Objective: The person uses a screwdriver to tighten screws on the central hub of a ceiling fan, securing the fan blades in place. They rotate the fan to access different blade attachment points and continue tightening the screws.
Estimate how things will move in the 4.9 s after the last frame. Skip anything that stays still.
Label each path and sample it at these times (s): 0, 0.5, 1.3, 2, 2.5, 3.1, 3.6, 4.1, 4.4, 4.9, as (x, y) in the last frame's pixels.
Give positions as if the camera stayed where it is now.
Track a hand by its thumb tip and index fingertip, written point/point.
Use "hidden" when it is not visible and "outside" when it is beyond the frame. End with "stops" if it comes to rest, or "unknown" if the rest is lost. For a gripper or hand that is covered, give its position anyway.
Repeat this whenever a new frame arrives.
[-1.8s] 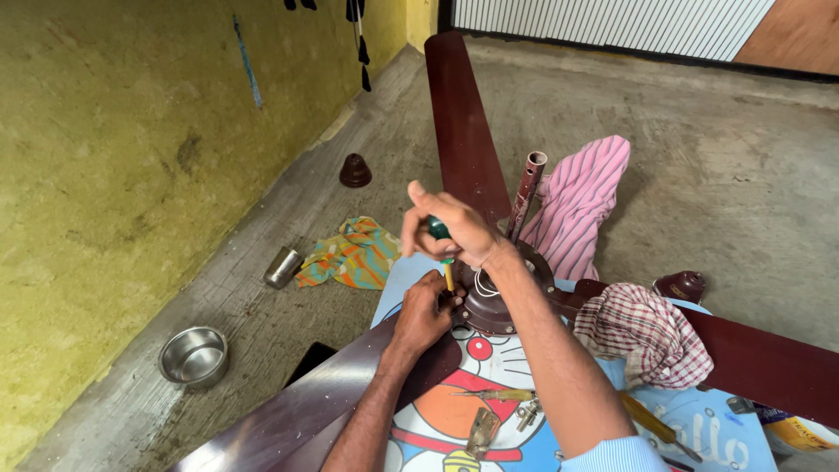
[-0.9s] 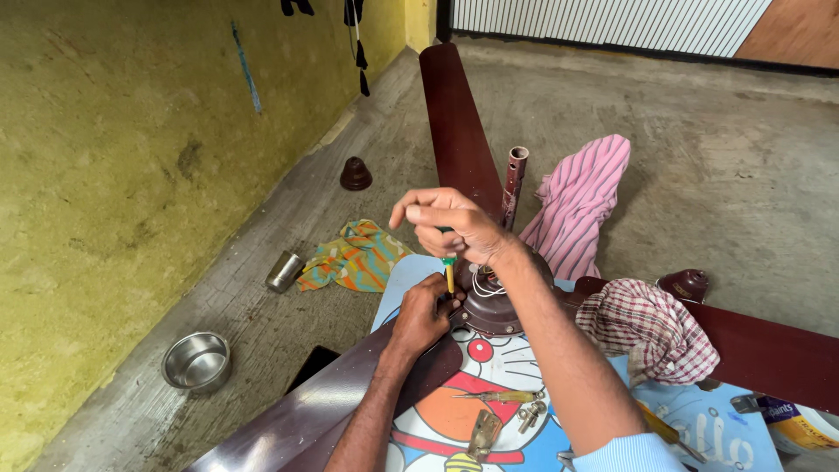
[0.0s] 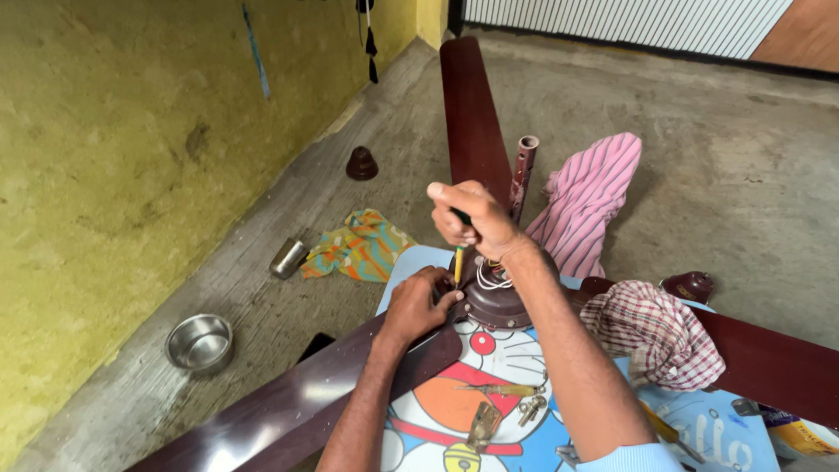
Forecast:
green and yellow screwdriver: (460, 245) (464, 245) (470, 242) (475, 240) (461, 241) (457, 242) (456, 248) (456, 251) (446, 215) (464, 204)
right hand: (437, 185)/(460, 223) (449, 176)/(468, 215) (426, 181)/(436, 223) (464, 171)/(481, 209) (432, 176)/(424, 207) (421, 186)/(457, 213) (421, 191)/(452, 221) (415, 201)/(452, 224) (417, 188)/(430, 227) (439, 176)/(447, 212)

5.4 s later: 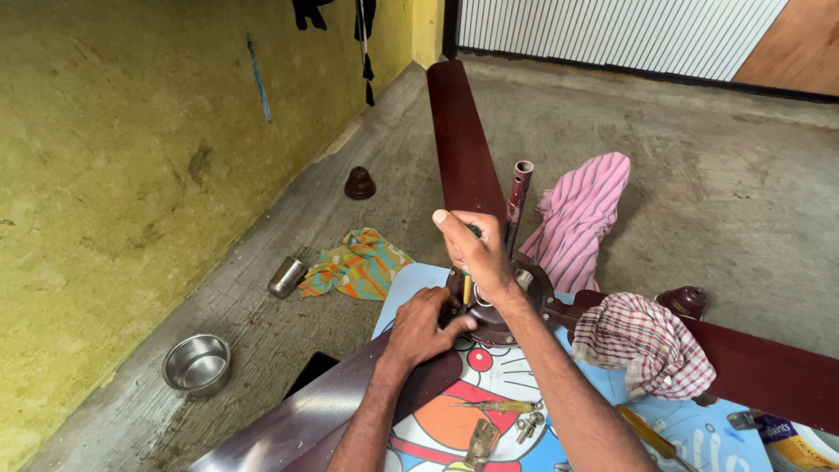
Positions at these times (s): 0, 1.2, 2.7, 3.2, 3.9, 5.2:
right hand: (441, 216)/(458, 246) (433, 232)/(458, 261) (461, 198)/(462, 234) (420, 219)/(431, 246) (461, 200)/(461, 234) (445, 216)/(467, 251)

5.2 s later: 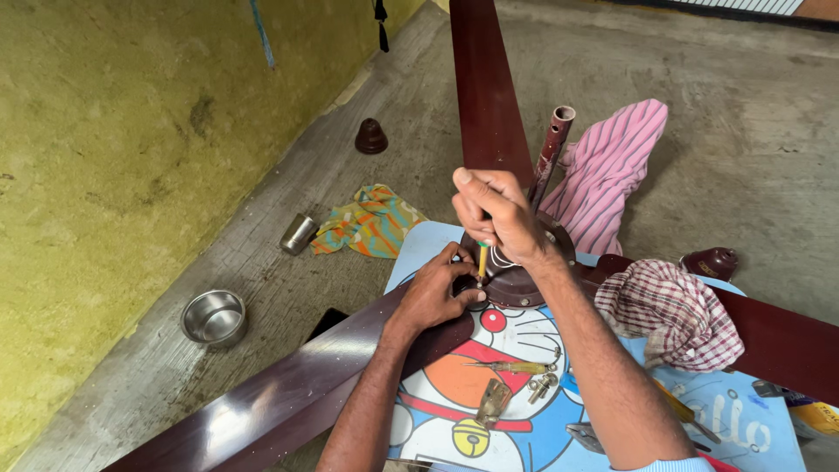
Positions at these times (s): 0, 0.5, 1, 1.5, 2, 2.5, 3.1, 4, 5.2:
green and yellow screwdriver: (485, 243) (480, 241) (479, 248) (492, 217) (490, 250) (492, 247) (493, 252) (522, 252) (564, 246)
left hand: (483, 300)/(478, 277) (480, 292)/(479, 276) (483, 292)/(483, 280) (469, 295)/(478, 273) (476, 297)/(477, 282) (486, 300)/(479, 282) (490, 294)/(475, 279) (493, 297)/(478, 280) (517, 301)/(520, 281)
right hand: (467, 174)/(488, 213) (453, 178)/(482, 217) (444, 194)/(484, 231) (477, 182)/(470, 221) (470, 194)/(491, 237) (480, 179)/(499, 222) (494, 175)/(498, 223) (533, 187)/(537, 233) (554, 180)/(565, 226)

